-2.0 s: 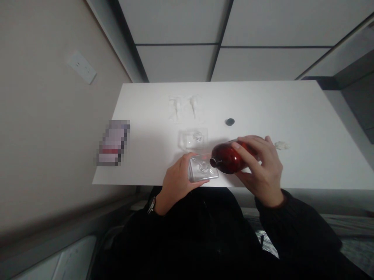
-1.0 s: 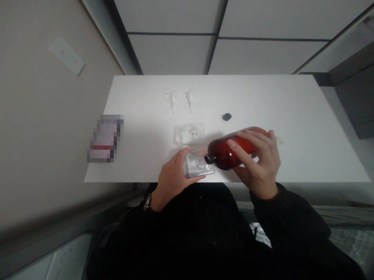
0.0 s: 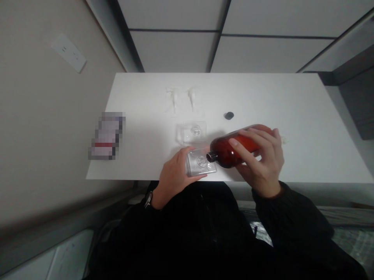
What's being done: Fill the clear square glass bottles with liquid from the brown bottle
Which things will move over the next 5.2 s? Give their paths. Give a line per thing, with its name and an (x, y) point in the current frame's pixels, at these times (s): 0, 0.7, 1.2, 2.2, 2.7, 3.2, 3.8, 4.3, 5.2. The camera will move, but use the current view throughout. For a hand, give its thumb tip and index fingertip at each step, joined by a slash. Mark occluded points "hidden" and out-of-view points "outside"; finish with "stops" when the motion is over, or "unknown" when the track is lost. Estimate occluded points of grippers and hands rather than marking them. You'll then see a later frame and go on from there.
brown bottle: (240, 147) (240, 147) (241, 146) (242, 145) (243, 145) (244, 145) (245, 143) (246, 143) (249, 143)
right hand: (234, 148)/(229, 139) (235, 148)/(229, 140) (233, 148)/(230, 139) (234, 147)/(229, 140) (236, 146)/(231, 140) (236, 146)/(233, 142) (239, 143)/(232, 139) stops

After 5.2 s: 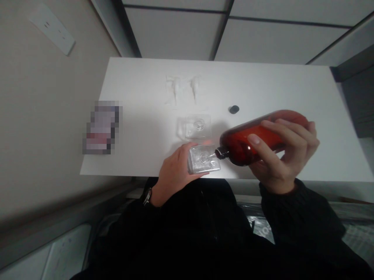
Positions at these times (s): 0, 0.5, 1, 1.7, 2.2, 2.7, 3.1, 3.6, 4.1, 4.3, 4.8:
brown bottle: (261, 138) (262, 138) (263, 138) (261, 138) (262, 138) (264, 137) (264, 137) (254, 139) (262, 143) (277, 143) (279, 140)
clear square glass bottle: (204, 159) (204, 159) (204, 159) (205, 159) (204, 159) (205, 159) (204, 159) (204, 159) (200, 166) (203, 173) hidden
left hand: (204, 172)/(197, 145) (204, 172)/(196, 145) (205, 172)/(197, 145) (205, 172)/(198, 145) (205, 172)/(198, 145) (206, 172)/(198, 145) (206, 172)/(198, 145) (206, 172)/(197, 145) (207, 186)/(197, 146) (223, 208)/(204, 123) unknown
right hand: (247, 139)/(244, 137) (249, 137)/(248, 137) (252, 141)/(244, 142) (249, 140)/(243, 140) (254, 140)/(241, 141) (256, 141)/(240, 143) (257, 140)/(243, 142) (245, 141)/(238, 136) (239, 154)/(276, 120) (248, 154)/(294, 117) (255, 150)/(297, 112)

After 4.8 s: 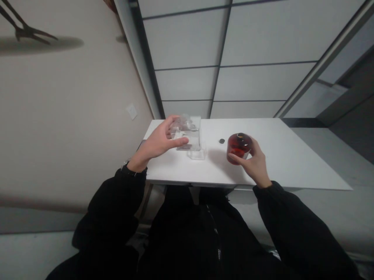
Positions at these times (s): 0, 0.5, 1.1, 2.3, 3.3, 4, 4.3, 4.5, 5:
brown bottle: (239, 148) (232, 152) (226, 152) (228, 149) stops
clear square glass bottle: (186, 135) (205, 163) (206, 165) (206, 165) (206, 165) (206, 165) (206, 165) (206, 166) (188, 164)
left hand: (191, 141)/(185, 122) (209, 173)/(201, 158) (209, 175)/(202, 158) (209, 174)/(203, 158) (209, 175)/(203, 158) (209, 175)/(203, 158) (209, 175)/(203, 158) (209, 175)/(203, 157) (191, 172)/(186, 156)
right hand: (228, 154)/(242, 135) (224, 158)/(233, 140) (227, 156)/(223, 141) (227, 154)/(220, 143) (229, 155)/(217, 146) (229, 153)/(219, 144) (229, 154)/(219, 144) (229, 154)/(219, 144) (226, 156)/(233, 138)

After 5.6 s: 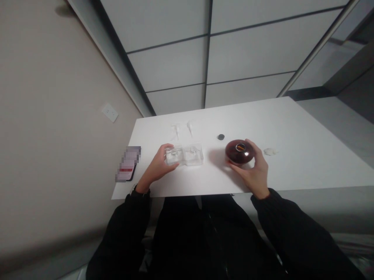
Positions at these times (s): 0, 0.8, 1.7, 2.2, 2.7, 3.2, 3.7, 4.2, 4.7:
brown bottle: (240, 153) (233, 150) (228, 157) (228, 156) (230, 152) (231, 150) stops
clear square glass bottle: (174, 156) (188, 161) (191, 169) stops
clear square glass bottle: (193, 155) (202, 159) (205, 165) stops
left hand: (178, 164)/(173, 149) (196, 171)/(192, 144) (203, 180)/(195, 150) stops
right hand: (226, 162)/(245, 140) (221, 159)/(237, 135) (229, 158)/(228, 143) (229, 157)/(224, 144) (231, 155)/(223, 144) (232, 154)/(222, 145) stops

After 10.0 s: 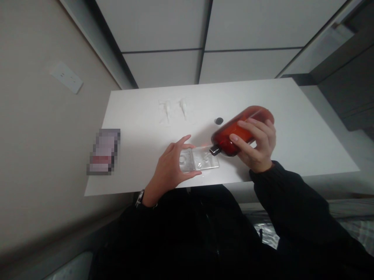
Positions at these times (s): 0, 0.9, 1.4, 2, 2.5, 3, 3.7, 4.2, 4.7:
brown bottle: (242, 131) (246, 127) (249, 125) (252, 122) (255, 120) (258, 118) (260, 116) (259, 117) (252, 123)
right hand: (234, 135)/(225, 132) (234, 133)/(230, 131) (236, 131)/(230, 127) (236, 129)/(231, 124) (237, 128)/(234, 124) (240, 126)/(235, 126) (239, 125)/(238, 125) (238, 128)/(234, 126) (236, 131)/(228, 133)

